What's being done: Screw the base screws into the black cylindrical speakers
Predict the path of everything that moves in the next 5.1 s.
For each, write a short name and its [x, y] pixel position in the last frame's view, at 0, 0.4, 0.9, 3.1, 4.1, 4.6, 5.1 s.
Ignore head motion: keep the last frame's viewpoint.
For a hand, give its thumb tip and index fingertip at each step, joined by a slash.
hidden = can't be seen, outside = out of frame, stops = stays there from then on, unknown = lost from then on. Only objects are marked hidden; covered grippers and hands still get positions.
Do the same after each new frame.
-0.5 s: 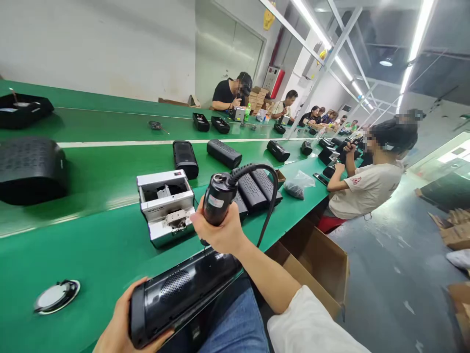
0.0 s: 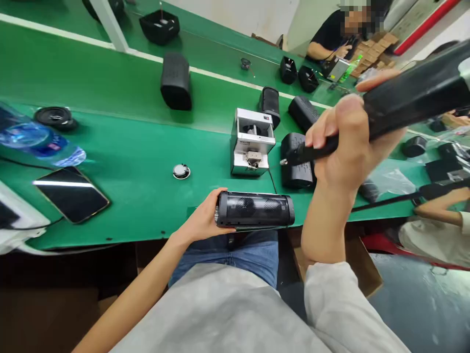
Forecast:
black electric screwdriver: [389, 108] [329, 72] [332, 78] [353, 153] [319, 97] hidden hidden
left hand: [234, 227]/[228, 190] [234, 229]/[229, 190] [235, 229]/[228, 189] [236, 215]/[232, 182] [238, 229]/[232, 188] [240, 235]/[225, 181] [241, 232]/[228, 183]
right hand: [337, 96]/[351, 91] [284, 78]/[296, 89] [296, 69]/[303, 90] [341, 142]/[317, 152] [287, 100]/[300, 92] unknown

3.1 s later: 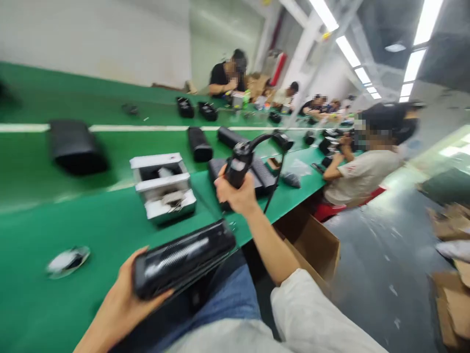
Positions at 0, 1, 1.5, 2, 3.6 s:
black electric screwdriver: [237, 169] [178, 140] hidden hidden [180, 175]
black cylindrical speaker: [184, 259] [191, 251] [189, 257] [185, 260] [191, 254]
left hand: [171, 272]/[154, 237] [179, 287]/[155, 244] [184, 292]/[140, 242] [185, 287]/[143, 242] [178, 288]/[148, 242]
right hand: [218, 166]/[215, 176] [156, 147]/[162, 140] unknown

